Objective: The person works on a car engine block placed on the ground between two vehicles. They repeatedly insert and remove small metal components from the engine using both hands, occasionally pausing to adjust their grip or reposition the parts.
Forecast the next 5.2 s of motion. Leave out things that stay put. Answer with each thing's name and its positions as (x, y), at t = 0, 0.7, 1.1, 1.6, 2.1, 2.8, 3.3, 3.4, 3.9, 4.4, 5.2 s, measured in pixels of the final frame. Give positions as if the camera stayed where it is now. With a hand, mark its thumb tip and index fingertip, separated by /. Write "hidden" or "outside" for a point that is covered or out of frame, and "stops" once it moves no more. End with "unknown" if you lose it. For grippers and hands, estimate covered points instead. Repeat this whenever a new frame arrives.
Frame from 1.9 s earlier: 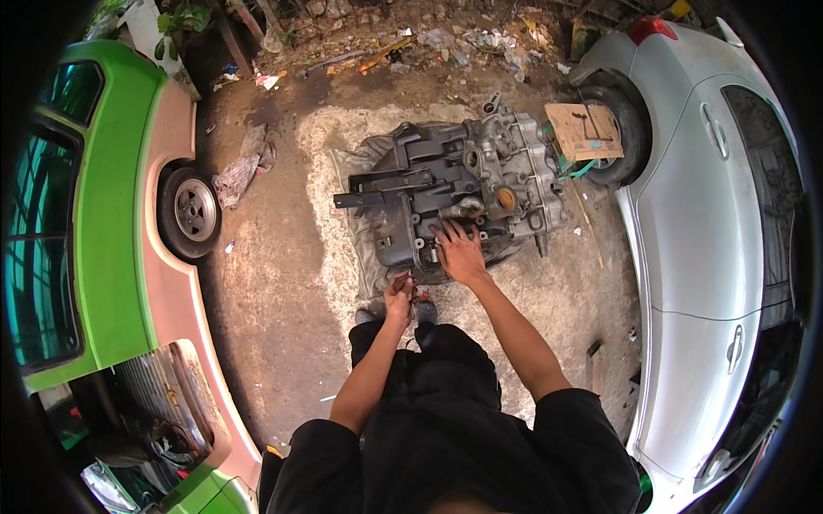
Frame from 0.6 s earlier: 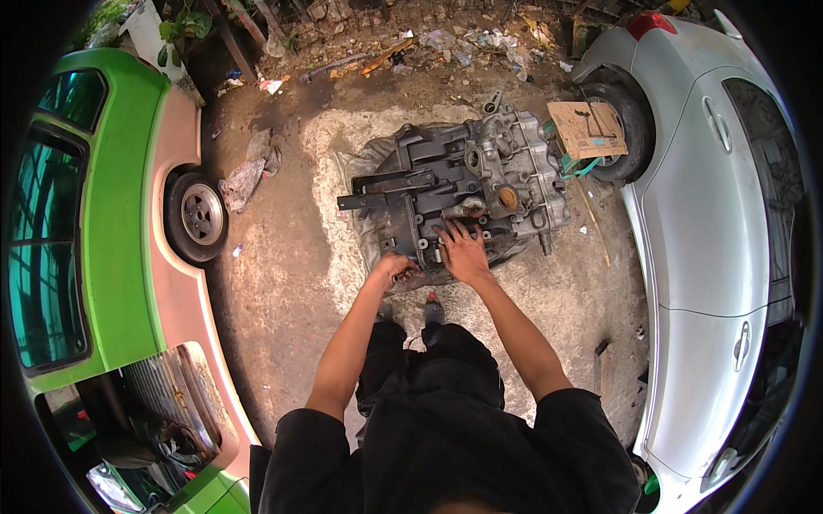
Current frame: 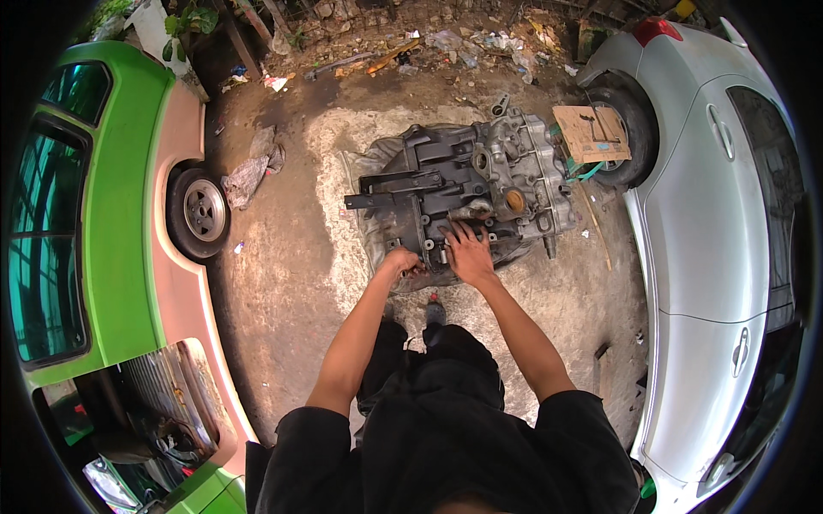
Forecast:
small metal wrench: (411, 271) (415, 269) (410, 278) (412, 268) (424, 283) (411, 289) (406, 278) (404, 275) (405, 267) (408, 278) (415, 290)
left hand: (421, 264)/(423, 269) (424, 263)/(426, 267) (422, 267)/(426, 272) (422, 261)/(426, 264) (426, 279)/(422, 268) (418, 276)/(420, 267) (416, 267)/(421, 268) (416, 268)/(420, 271) (415, 261)/(420, 269) (423, 272)/(426, 271) (416, 285)/(416, 274)

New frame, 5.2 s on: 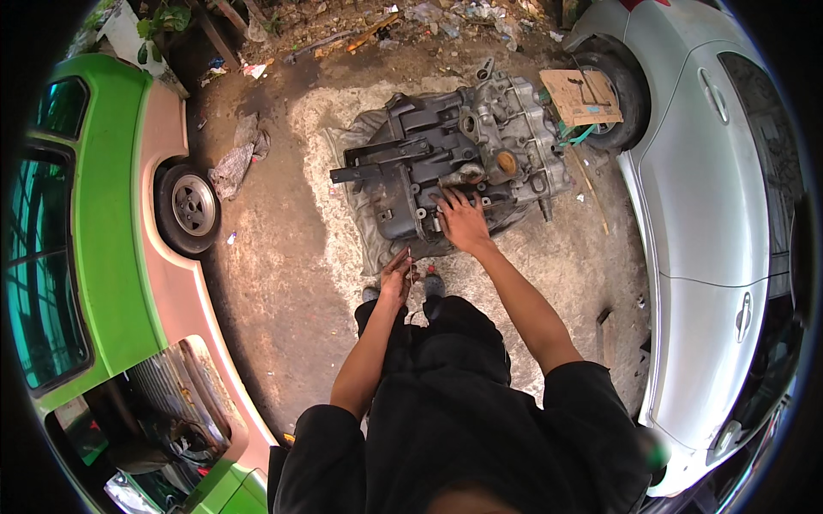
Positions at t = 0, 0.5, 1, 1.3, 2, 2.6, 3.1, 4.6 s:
small metal wrench: (410, 262) (405, 255) (403, 245) (399, 234) (394, 226) (397, 224) (402, 246) (408, 253)
left hand: (411, 257)/(410, 246) (410, 241)/(414, 237) (412, 235)/(417, 239) (414, 233)/(417, 242) (412, 226)/(415, 238) (410, 229)/(409, 239) (416, 236)/(417, 243) (416, 242)/(416, 241)

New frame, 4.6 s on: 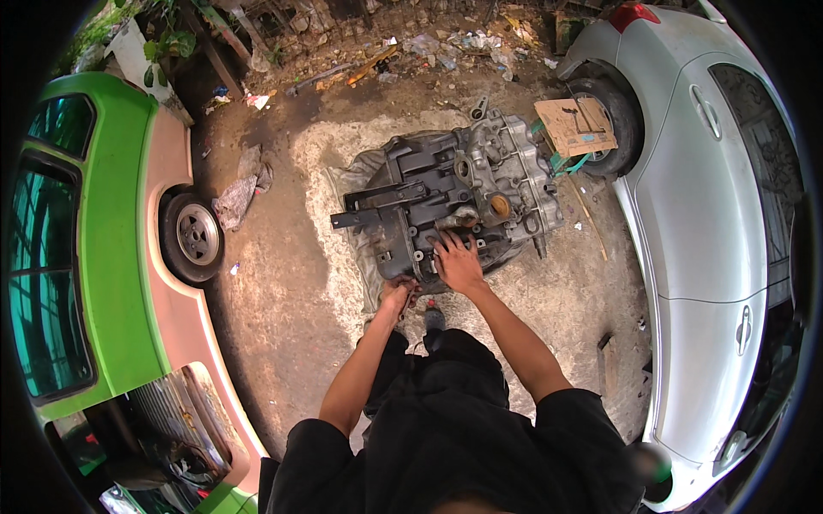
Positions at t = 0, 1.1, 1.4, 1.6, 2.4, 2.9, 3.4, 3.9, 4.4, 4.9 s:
small metal wrench: (408, 292) (409, 288) (411, 293) (408, 302) (405, 289) (406, 280) (405, 279) (402, 272) (406, 284) (396, 271)
left hand: (415, 280)/(415, 280) (419, 286)/(413, 281) (414, 290)/(412, 282) (411, 294)/(410, 285) (414, 275)/(416, 276) (414, 266)/(416, 274) (413, 268)/(416, 276) (407, 265)/(415, 271) (411, 278)/(416, 278) (407, 266)/(413, 273)
right hand: (438, 259)/(433, 238) (437, 258)/(433, 238) (438, 258)/(432, 238) (438, 257)/(432, 237) (441, 258)/(436, 238) (480, 257)/(473, 234) (482, 274)/(474, 235) (475, 278)/(474, 235) stops

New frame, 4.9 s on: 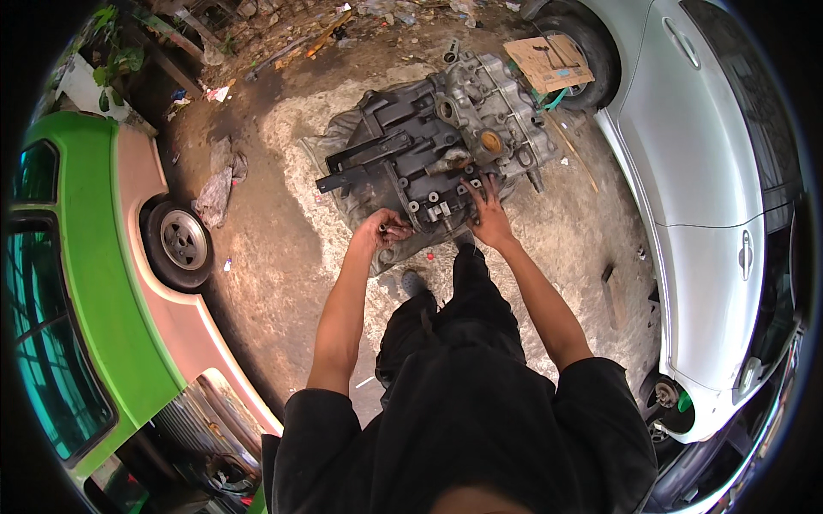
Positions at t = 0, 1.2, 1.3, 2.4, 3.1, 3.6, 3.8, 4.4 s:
small metal wrench: (392, 229) (410, 250) (409, 250) (396, 246) (390, 235) (399, 230) stops
left hand: (402, 221)/(410, 228) (413, 244)/(410, 235) (411, 245)/(409, 237) (399, 251)/(401, 231) (393, 224)/(405, 226) (405, 216)/(407, 223) stops

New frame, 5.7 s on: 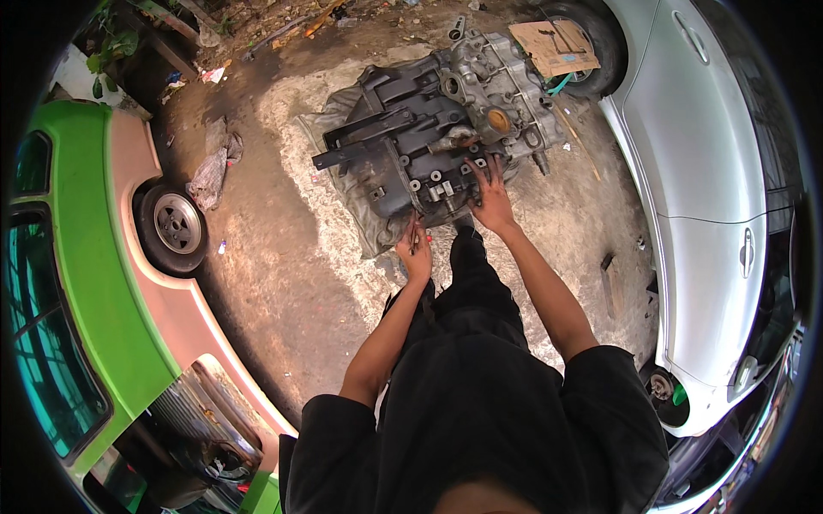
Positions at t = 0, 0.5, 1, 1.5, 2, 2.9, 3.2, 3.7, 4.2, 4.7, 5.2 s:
small metal wrench: (415, 233) (396, 235) (389, 207) (385, 195) (389, 202) (394, 196) (392, 199) (393, 198) (393, 205) (418, 235) (385, 222)
left hand: (420, 222)/(415, 213) (399, 226)/(403, 217) (398, 201)/(406, 205) (398, 194)/(401, 196) (403, 198)/(401, 198) (407, 194)/(409, 196) (404, 200)/(403, 201) (406, 199)/(406, 200) (404, 201)/(404, 209) (421, 228)/(415, 211) (394, 228)/(385, 211)

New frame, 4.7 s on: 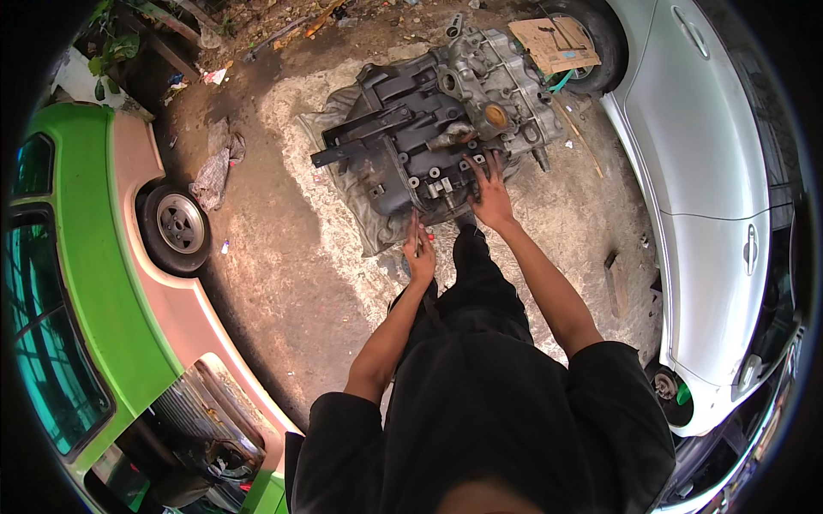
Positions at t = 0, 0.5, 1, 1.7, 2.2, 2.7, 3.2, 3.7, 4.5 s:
small metal wrench: (418, 233) (385, 220) (405, 226) (398, 226) (398, 214) (422, 227) (405, 227) (394, 235) (394, 217)
left hand: (421, 225)/(415, 208) (394, 226)/(386, 209) (407, 232)/(400, 213) (404, 213)/(412, 210) (403, 204)/(412, 211) (428, 229)/(418, 212) (414, 234)/(396, 216) (403, 227)/(407, 214) (401, 209)/(413, 212)

